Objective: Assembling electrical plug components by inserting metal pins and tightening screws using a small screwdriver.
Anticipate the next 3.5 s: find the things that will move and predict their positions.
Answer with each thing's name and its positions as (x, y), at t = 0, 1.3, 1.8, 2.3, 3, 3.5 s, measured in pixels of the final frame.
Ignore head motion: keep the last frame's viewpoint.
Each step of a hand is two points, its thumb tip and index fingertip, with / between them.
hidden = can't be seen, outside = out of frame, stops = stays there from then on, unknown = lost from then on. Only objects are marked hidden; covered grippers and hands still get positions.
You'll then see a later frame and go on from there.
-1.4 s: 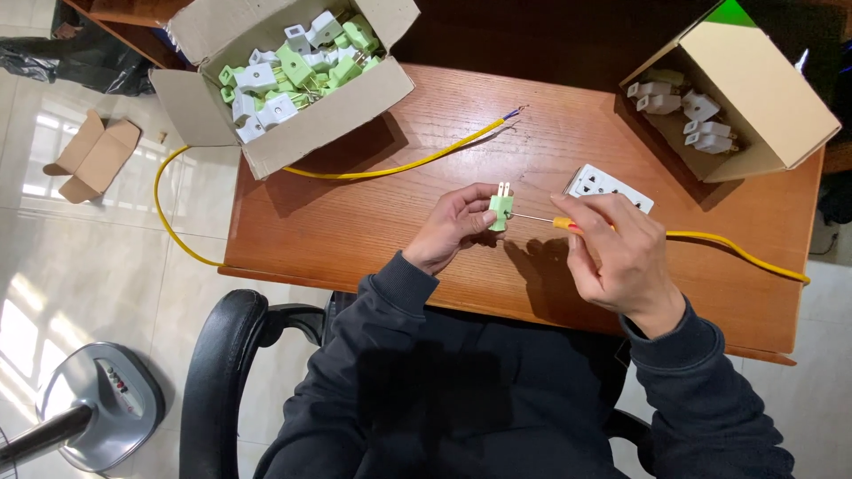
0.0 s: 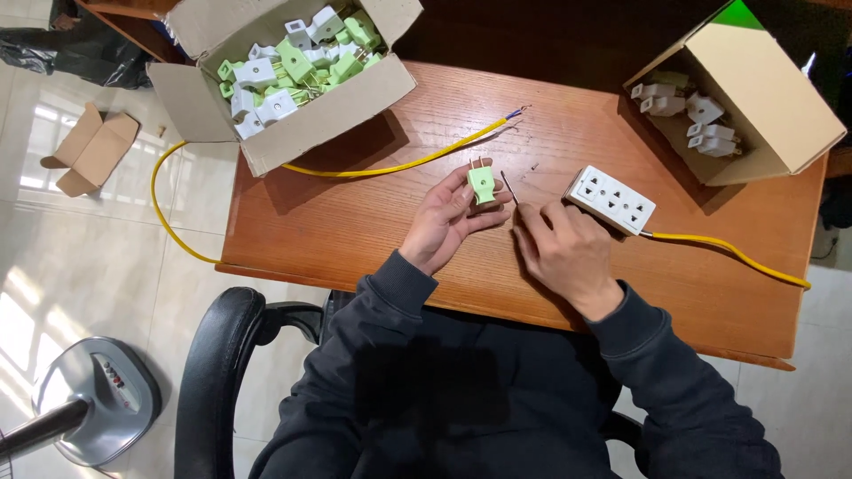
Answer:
small screwdriver with orange handle: (514, 198) hidden (523, 180) stops
green plug body half: (482, 188) (490, 200) (469, 200) (463, 203) (470, 218) (457, 206)
green plug cover half: (482, 184) (503, 192) (505, 200) (497, 206) (500, 194) (500, 194)
metal plug pin: (471, 165) hidden hidden (482, 230) stops
metal plug pin: (482, 162) hidden hidden hidden (491, 217) (483, 218)
left hand: (472, 187)/(488, 160) (495, 202)/(502, 167) (462, 206)/(470, 172) (462, 208)/(466, 175) (476, 229)/(471, 195) (456, 207)/(452, 193)
right hand: (520, 224)/(524, 211) (506, 199)/(514, 175) (518, 202)/(521, 189) (494, 210)/(497, 200) (494, 217)/(496, 217) (498, 211)/(499, 210)

